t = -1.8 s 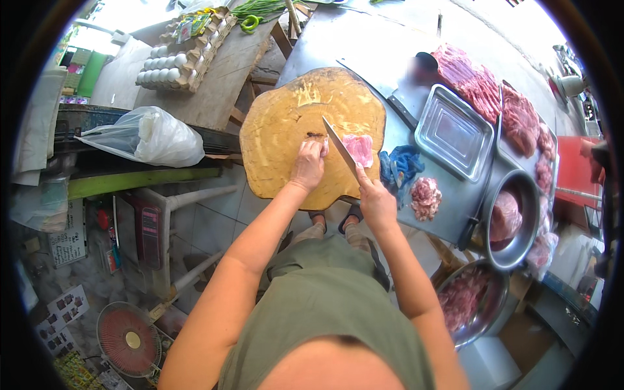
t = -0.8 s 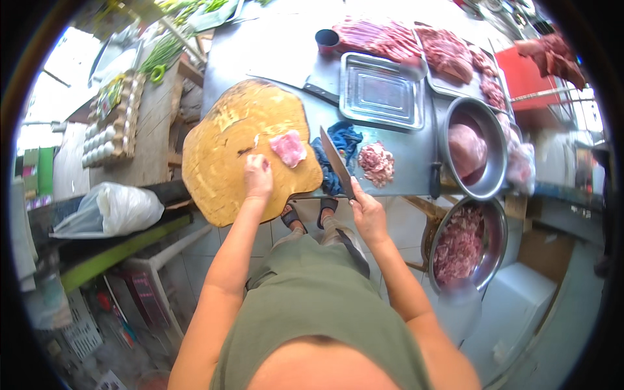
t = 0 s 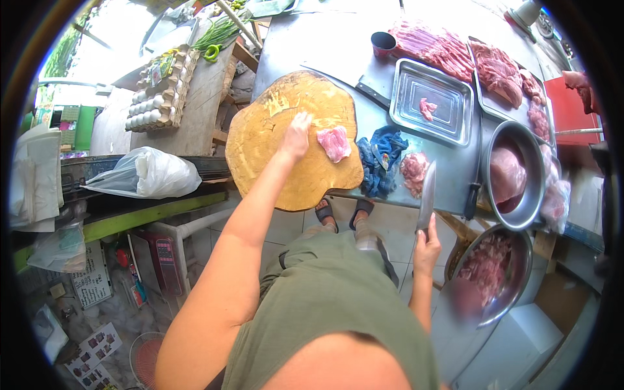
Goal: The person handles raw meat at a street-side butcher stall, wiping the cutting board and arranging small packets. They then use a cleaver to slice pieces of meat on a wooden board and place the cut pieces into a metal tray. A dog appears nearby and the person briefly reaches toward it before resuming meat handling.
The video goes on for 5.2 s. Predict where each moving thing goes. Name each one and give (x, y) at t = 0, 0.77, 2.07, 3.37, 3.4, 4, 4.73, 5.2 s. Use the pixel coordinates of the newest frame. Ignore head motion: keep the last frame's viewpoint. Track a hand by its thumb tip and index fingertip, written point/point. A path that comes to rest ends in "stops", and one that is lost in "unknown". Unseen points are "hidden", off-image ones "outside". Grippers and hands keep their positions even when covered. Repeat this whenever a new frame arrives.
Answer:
long kitchen knife: (427, 200) (453, 215) (389, 144) (393, 157) (393, 156) (380, 158) (337, 158) (336, 157)
flat pink piece of raw pork: (333, 143) (333, 143) (323, 137) (326, 129) (327, 128) (324, 144) stops
left hand: (301, 126)/(308, 118) (422, 162)/(429, 152) (322, 137)/(317, 128) (325, 126)/(330, 124) (326, 126)/(331, 124) (309, 157)/(303, 151) (303, 153)/(302, 146) (307, 153)/(306, 150)
right hand: (422, 232)/(434, 213) (438, 246)/(455, 230) (403, 179)/(407, 153) (398, 190)/(407, 167) (397, 189)/(407, 167) (392, 192)/(395, 165) (357, 194)/(351, 169) (358, 190)/(352, 166)

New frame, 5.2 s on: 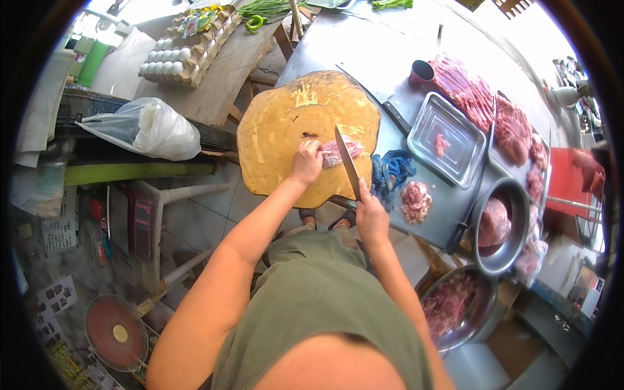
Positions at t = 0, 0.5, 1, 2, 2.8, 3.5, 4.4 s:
long kitchen knife: (349, 166) (340, 168) (332, 157) (383, 78) (342, 160) (348, 176) (388, 192)
left hand: (320, 153)/(320, 149) (326, 156)/(325, 152) (323, 156)/(324, 153) (328, 145)/(324, 142) (332, 153)/(332, 149) (330, 155)/(330, 149) (350, 148)/(343, 146)
right hand: (360, 203)/(362, 179) (354, 207)/(351, 184) (346, 198)/(341, 172) (394, 111)/(395, 85) (354, 199)/(351, 175) (354, 225)/(360, 196) (382, 224)/(398, 205)

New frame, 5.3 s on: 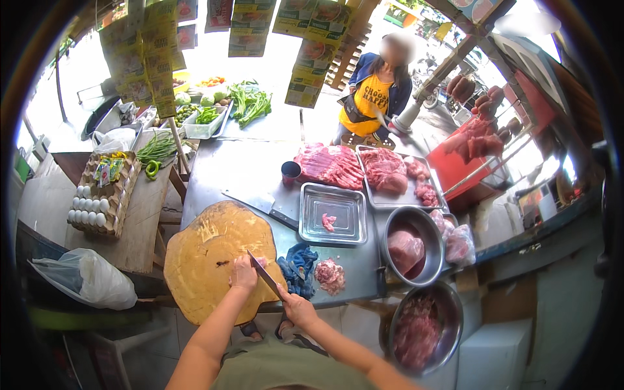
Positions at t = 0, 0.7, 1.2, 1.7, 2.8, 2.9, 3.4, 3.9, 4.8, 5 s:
long kitchen knife: (267, 278) (264, 275) (284, 280) (321, 277) (352, 287) (353, 282) (346, 270) (326, 288) (361, 286) (368, 280)
flat pink piece of raw pork: (255, 263) (258, 264) (258, 265) hidden (316, 231) (318, 230) (326, 222) stops
left hand: (253, 262)/(251, 263) (247, 269)/(248, 267) (256, 275)/(247, 257) (260, 270)/(263, 265) (321, 218)/(323, 220) (323, 217)/(320, 217) (235, 259)/(235, 259) (243, 302)/(219, 283) (234, 302)/(219, 269) (230, 304)/(215, 271)
right hand: (284, 303)/(278, 284) (284, 302)/(276, 284) (298, 309)/(297, 288) (328, 304)/(332, 285) (352, 312)/(358, 296) (354, 308)/(361, 292) (351, 293)/(354, 275) (330, 312)/(334, 292) (358, 312)/(368, 296) (369, 303)/(376, 287)

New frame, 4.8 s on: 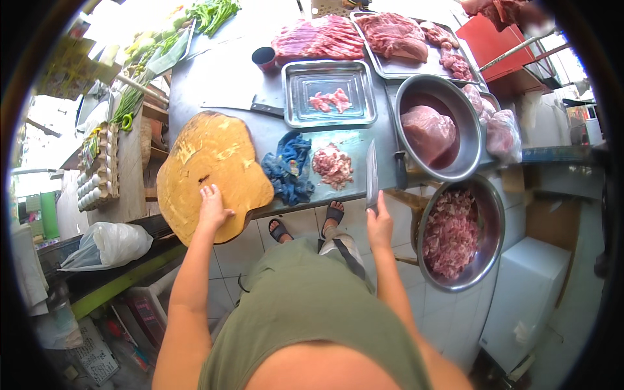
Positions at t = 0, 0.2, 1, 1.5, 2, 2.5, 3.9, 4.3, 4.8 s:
long kitchen knife: (372, 177) (384, 169) (373, 144) (358, 159) (361, 157) (366, 160) (362, 155) (363, 156) (353, 152)
left hand: (232, 215)/(211, 185) (230, 218)/(208, 188) (237, 211)/(223, 194) (239, 209)/(224, 193) (236, 211)/(220, 195) (235, 212)/(220, 196) (238, 210)/(230, 194) stops
right hand: (370, 211)/(382, 191) (386, 198)/(395, 178) (381, 170)/(386, 147) (369, 189)/(371, 172) (370, 184)/(373, 163) (375, 187)/(379, 165) (368, 182)/(374, 160) (368, 185)/(375, 163) (354, 184)/(365, 165)

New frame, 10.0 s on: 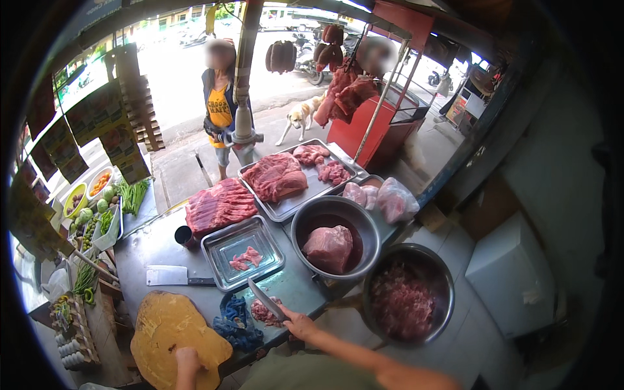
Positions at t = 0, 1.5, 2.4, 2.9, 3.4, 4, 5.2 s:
long kitchen knife: (269, 302) (271, 309) (277, 307) (271, 307) (269, 306) (260, 310) (261, 312)

